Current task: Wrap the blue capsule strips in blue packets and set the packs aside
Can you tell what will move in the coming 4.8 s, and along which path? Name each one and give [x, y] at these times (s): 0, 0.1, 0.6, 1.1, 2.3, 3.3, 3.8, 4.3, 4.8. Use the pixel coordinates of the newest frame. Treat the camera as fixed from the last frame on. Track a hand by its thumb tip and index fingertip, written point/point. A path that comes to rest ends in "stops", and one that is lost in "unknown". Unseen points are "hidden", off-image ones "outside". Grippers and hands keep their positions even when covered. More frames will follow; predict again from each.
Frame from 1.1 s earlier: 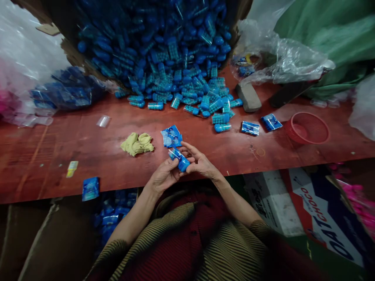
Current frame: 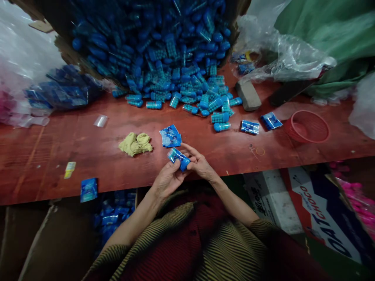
blue capsule pack in printed sleeve: [179, 159] [179, 159] [172, 160] [96, 205] hidden hidden hidden hidden hidden
left hand: [183, 158]/[186, 153] [183, 158]/[187, 152] [179, 161]/[181, 159] [93, 212]/[112, 199] [164, 151]/[161, 144] [163, 141]/[162, 133] [168, 148]/[163, 139] [171, 151]/[167, 143] [162, 154]/[160, 146]
right hand: [185, 166]/[180, 144] [185, 163]/[181, 144] [178, 162]/[172, 151] [161, 151]/[158, 141] [174, 145]/[173, 145] [163, 134]/[162, 131] [209, 116]/[215, 105] [219, 104]/[218, 99] [181, 132]/[178, 129]

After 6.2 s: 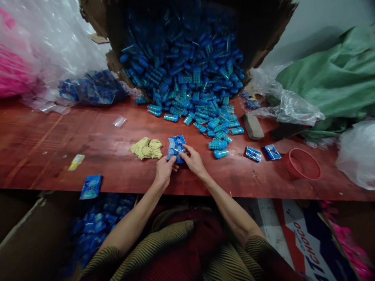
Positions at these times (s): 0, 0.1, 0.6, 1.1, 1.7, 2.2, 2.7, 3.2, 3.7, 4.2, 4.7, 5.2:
blue capsule strip: [218, 145] [218, 145] [218, 145] [218, 145] [218, 145] [218, 145] [218, 145] [218, 145] [218, 145] [218, 145] [212, 149] [207, 151]
left hand: [179, 156]/[176, 158] [180, 156]/[177, 159] [178, 156]/[175, 158] [175, 160]/[173, 162] [179, 158]/[175, 160] [178, 162]/[174, 165] [177, 162]/[173, 164] [177, 162]/[172, 163] [184, 158]/[180, 159] [186, 160]/[184, 162] [177, 163]/[178, 168] [177, 165]/[179, 169]
right hand: [180, 152]/[177, 149] [181, 149]/[178, 151] [177, 149]/[177, 154] [179, 145]/[178, 151] [180, 153]/[182, 160] [180, 149]/[180, 157] [177, 152]/[175, 150] [183, 152]/[182, 147] [184, 156]/[186, 163] [188, 156]/[190, 167] [210, 150]/[209, 148] [207, 154]/[206, 147]

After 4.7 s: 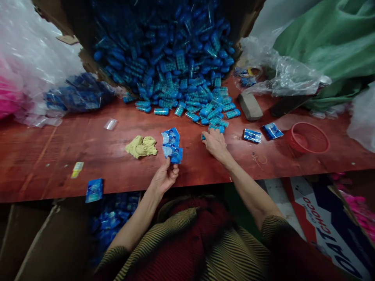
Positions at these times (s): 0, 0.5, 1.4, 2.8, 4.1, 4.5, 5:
blue capsule strip: [207, 137] [202, 140] [192, 157] [190, 160] [180, 164] [181, 163] [180, 160]
left hand: [172, 157]/[172, 162] [172, 159]/[174, 162] [170, 159]/[174, 163] [168, 157]/[172, 163] [175, 156]/[175, 156] [178, 157]/[178, 155] [179, 156]/[181, 152]
right hand: [205, 139]/[204, 137] [202, 143]/[201, 136] [189, 163]/[184, 151] [192, 167]/[186, 156] [182, 169]/[176, 159] [181, 171]/[181, 158] [183, 166]/[184, 151]

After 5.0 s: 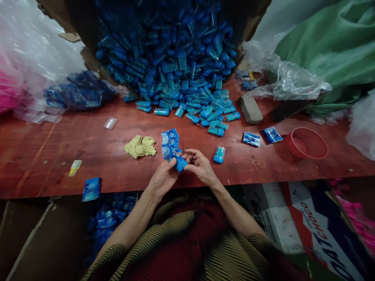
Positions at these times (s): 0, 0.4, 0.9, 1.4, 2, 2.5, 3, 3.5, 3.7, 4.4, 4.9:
blue capsule strip: [179, 162] [180, 162] [180, 163] [180, 164] [179, 164] [160, 164] [89, 186] stops
blue printed packet sleeve: [176, 158] [178, 159] [178, 160] [177, 161] [177, 163] [158, 164] [89, 186] stops
blue printed packet sleeve: hidden hidden hidden hidden hidden hidden [171, 152] [171, 151] [172, 150] [174, 153] [179, 151]
crumpled yellow cloth: [141, 146] [141, 146] [141, 146] [141, 146] [141, 146] [141, 146] [141, 146] [143, 146] [147, 141] stops
left hand: [178, 157]/[180, 153] [182, 161]/[184, 154] [184, 162]/[187, 161] [183, 161]/[186, 161] [186, 164]/[189, 159] [159, 164]/[169, 164] [139, 182]/[147, 178] [147, 150]/[139, 140] [155, 144]/[144, 134] [177, 155]/[176, 156] [182, 150]/[178, 153]
right hand: [182, 168]/[183, 152] [184, 172]/[179, 149] [186, 173]/[179, 153] [185, 174]/[179, 149] [184, 168]/[181, 152] [184, 164]/[178, 155] [177, 154]/[177, 152] [177, 149]/[176, 149] [182, 148]/[178, 146] [178, 154]/[179, 156] [182, 149]/[186, 156]

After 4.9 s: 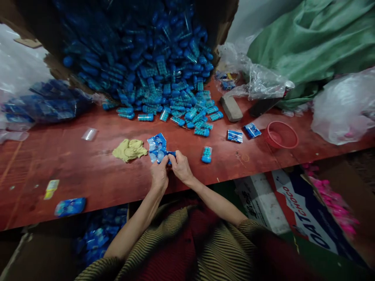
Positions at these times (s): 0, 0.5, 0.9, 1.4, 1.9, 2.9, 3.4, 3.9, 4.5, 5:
blue capsule strip: [207, 155] [207, 155] [206, 153] [188, 154] [183, 163] [180, 167] [174, 168] [170, 167] stops
blue printed packet sleeve: [166, 158] [168, 163] [160, 163] [161, 161] [162, 161] [164, 165] [164, 166] [167, 164] stops
left hand: [169, 156]/[165, 160] [170, 160]/[171, 165] [162, 162]/[164, 167] [159, 164]/[163, 167] [160, 164]/[165, 168] [162, 162]/[166, 165] [168, 163]/[168, 164] [166, 163]/[167, 162] [174, 168]/[177, 164] [173, 167]/[177, 164]
right hand: [169, 155]/[173, 161] [175, 159]/[178, 165] [191, 153]/[197, 148] [186, 156]/[185, 147] [181, 158]/[178, 152] [177, 165]/[174, 158] [173, 167]/[172, 166] [173, 168]/[170, 159] [177, 178]/[170, 156] [175, 174]/[170, 155]

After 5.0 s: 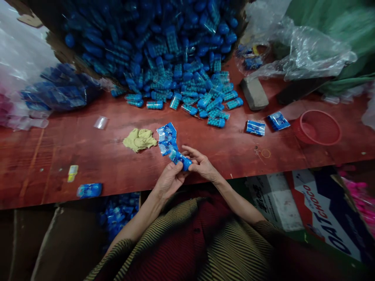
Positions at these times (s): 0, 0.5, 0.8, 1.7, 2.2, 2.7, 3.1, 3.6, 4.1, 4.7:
blue capsule strip: [180, 160] [175, 159] [180, 165] [98, 162] stops
blue printed packet sleeve: [178, 158] [173, 158] [179, 164] [98, 162] stops
blue printed packet sleeve: hidden hidden [165, 148] [165, 148] [166, 146] [164, 142] [166, 144] [173, 140] [174, 144] [168, 147]
left hand: [184, 161]/[188, 157] [177, 161]/[181, 157] [184, 170]/[187, 167] [135, 161]/[138, 156] [167, 150]/[162, 142] [167, 146]/[164, 145] [169, 145]/[168, 146] [173, 140]/[172, 145] [177, 143]/[177, 145] [171, 147]/[171, 153]
right hand: [186, 168]/[181, 147] [180, 167]/[174, 147] [178, 167]/[169, 155] [167, 152]/[163, 139] [173, 142]/[173, 144] [173, 144]/[173, 147] [169, 144]/[171, 147] [177, 138]/[179, 144] [177, 141]/[180, 148] [155, 125]/[162, 132]

